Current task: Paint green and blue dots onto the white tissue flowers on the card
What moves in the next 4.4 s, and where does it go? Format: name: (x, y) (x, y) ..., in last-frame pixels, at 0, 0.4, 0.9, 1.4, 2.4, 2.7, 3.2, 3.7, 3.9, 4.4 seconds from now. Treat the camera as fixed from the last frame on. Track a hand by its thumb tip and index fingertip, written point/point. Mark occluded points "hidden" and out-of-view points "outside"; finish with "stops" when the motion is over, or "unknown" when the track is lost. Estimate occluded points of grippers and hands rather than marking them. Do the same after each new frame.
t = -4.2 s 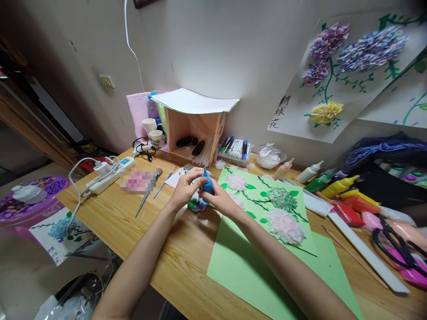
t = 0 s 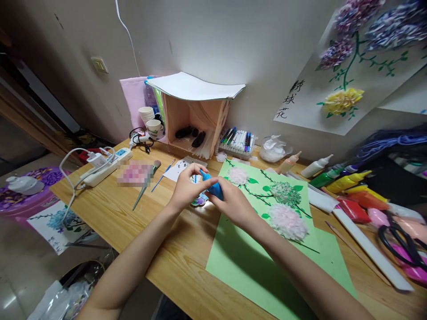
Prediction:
blue paint bottle: (213, 187) (216, 187) (215, 187) (219, 184) (222, 182) (221, 181) (223, 179) (211, 167) stops
blue-stained nozzle cap: (204, 174) (209, 174) (195, 164) (194, 164) (194, 166) (195, 167) (199, 168) (164, 150) (153, 148) (154, 148)
left hand: (219, 178)/(204, 177) (214, 175)/(218, 170) (201, 163)/(202, 163) (191, 159)/(198, 159) (192, 154)/(199, 168) (193, 155)/(197, 169) (198, 162)/(199, 164) (165, 150)/(162, 147) (153, 148)/(154, 144) (153, 146)/(154, 146)
right hand: (208, 194)/(211, 192) (208, 193)/(215, 193) (207, 193)/(212, 192) (208, 190)/(212, 190) (211, 190)/(218, 186) (213, 191)/(216, 185) (215, 187)/(217, 182) (206, 172)/(208, 166) (206, 172)/(211, 167) (210, 176)/(217, 158)

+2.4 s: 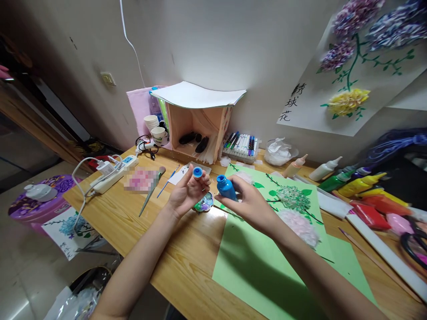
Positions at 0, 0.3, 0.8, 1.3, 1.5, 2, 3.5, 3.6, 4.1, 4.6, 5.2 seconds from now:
blue paint bottle: (226, 188) (226, 187) (227, 184) (215, 172) stops
blue-stained nozzle cap: (197, 172) (199, 173) (203, 174) (168, 157) (158, 154) (159, 155) (168, 156) (175, 158) (197, 173) (282, 213) (282, 221)
thin blue paintbrush: hidden hidden hidden (198, 182) (198, 182) (198, 182) (199, 199) (196, 199) (305, 212) (411, 223) (412, 261)
left hand: (195, 160)/(202, 174) (197, 162)/(201, 175) (201, 168)/(203, 170) (169, 156)/(167, 154) (159, 155)/(159, 151) (158, 153)/(160, 153) (167, 156)/(165, 157) (176, 159)/(173, 158) (202, 179)/(196, 169) (289, 224)/(281, 208) (285, 230)/(280, 215)
right hand: (216, 196)/(222, 192) (217, 196)/(220, 191) (219, 193)/(221, 188) (210, 177)/(212, 171) (210, 177)/(215, 172) (215, 181)/(221, 163) (197, 198)/(198, 203) (195, 203)/(198, 206) (296, 212)/(298, 219) outside (381, 247)/(374, 256)

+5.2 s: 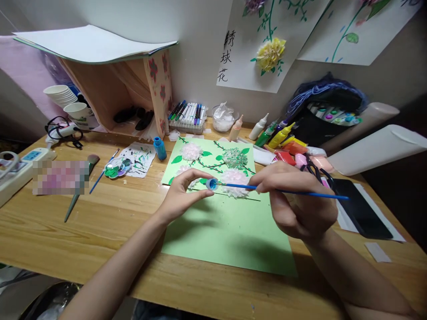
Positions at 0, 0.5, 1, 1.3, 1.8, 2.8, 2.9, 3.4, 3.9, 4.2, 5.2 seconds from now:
blue-stained nozzle cap: (212, 184) (213, 185) (214, 187) (213, 187) (214, 188) (223, 179) (223, 179) (222, 179) (226, 187) (228, 189) (229, 181)
thin blue paintbrush: (280, 190) (276, 179) (273, 169) (269, 171) (271, 169) (269, 175) (270, 174) (271, 174) (271, 172) (267, 174) (292, 179)
left hand: (214, 191)/(211, 179) (216, 193)/(214, 181) (217, 194)/(213, 182) (216, 194)/(212, 182) (217, 194)/(213, 183) (224, 182)/(222, 177) (224, 182)/(222, 177) (223, 181)/(221, 177) (225, 192)/(226, 184) (226, 193)/(228, 185) (229, 185)/(229, 179)
right hand: (265, 185)/(253, 196) (261, 181)/(252, 188) (266, 171)/(255, 172) (263, 172)/(252, 174) (270, 168)/(260, 169) (278, 171)/(275, 172) (277, 171)/(274, 172) (279, 171)/(276, 172) (280, 170)/(277, 171) (275, 170)/(272, 172) (303, 172)/(294, 178)

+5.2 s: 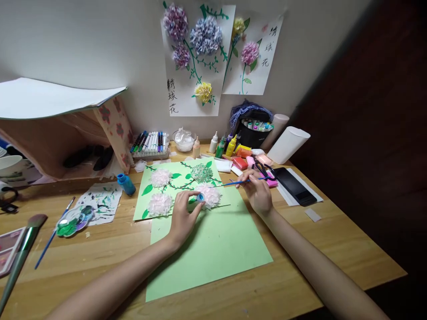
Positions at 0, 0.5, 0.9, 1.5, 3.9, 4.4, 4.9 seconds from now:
thin blue paintbrush: (244, 181) (240, 201) (239, 200) (247, 177) (232, 185) (233, 184) (237, 182)
right hand: (248, 174)/(245, 180) (237, 200)/(230, 204) (237, 198)/(231, 203) (257, 171)/(247, 177) (236, 181)/(230, 187) (237, 180)/(230, 185) (239, 178)/(232, 183)

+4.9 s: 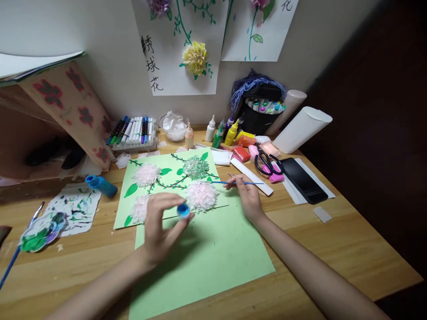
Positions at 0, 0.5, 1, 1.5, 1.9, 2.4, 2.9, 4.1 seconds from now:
blue-stained nozzle cap: (183, 210) (189, 194) (191, 196) (187, 191) (186, 191) (187, 192) stops
thin blue paintbrush: (236, 182) (234, 202) (228, 205) (242, 184) (236, 187) (236, 186) (236, 187) (230, 199)
left hand: (188, 204)/(183, 199) (190, 196)/(189, 191) (191, 198)/(192, 193) (190, 194)/(188, 188) stops
right hand: (238, 178)/(230, 183) (243, 198)/(228, 204) (232, 204)/(218, 207) (246, 179)/(238, 183) (237, 182)/(231, 188) (238, 181)/(231, 185) (238, 182)/(230, 186) (240, 192)/(230, 199)

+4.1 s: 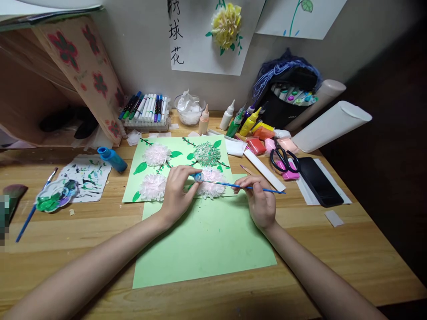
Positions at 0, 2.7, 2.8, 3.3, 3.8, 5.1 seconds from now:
blue-stained nozzle cap: (199, 178) (178, 168) (176, 168) (181, 167) (204, 185) (202, 183)
thin blue paintbrush: (244, 188) (258, 173) (255, 172) (257, 172) (272, 197) (248, 174)
left hand: (197, 179)/(202, 173) (173, 165)/(171, 163) (169, 168)/(167, 168) (176, 169)/(176, 169) (199, 185)/(202, 183) (198, 185)/(198, 186)
right hand: (255, 182)/(243, 188) (267, 168)/(256, 172) (268, 169)/(255, 172) (270, 168)/(257, 171) (286, 196)/(262, 198) (253, 166)/(247, 174)

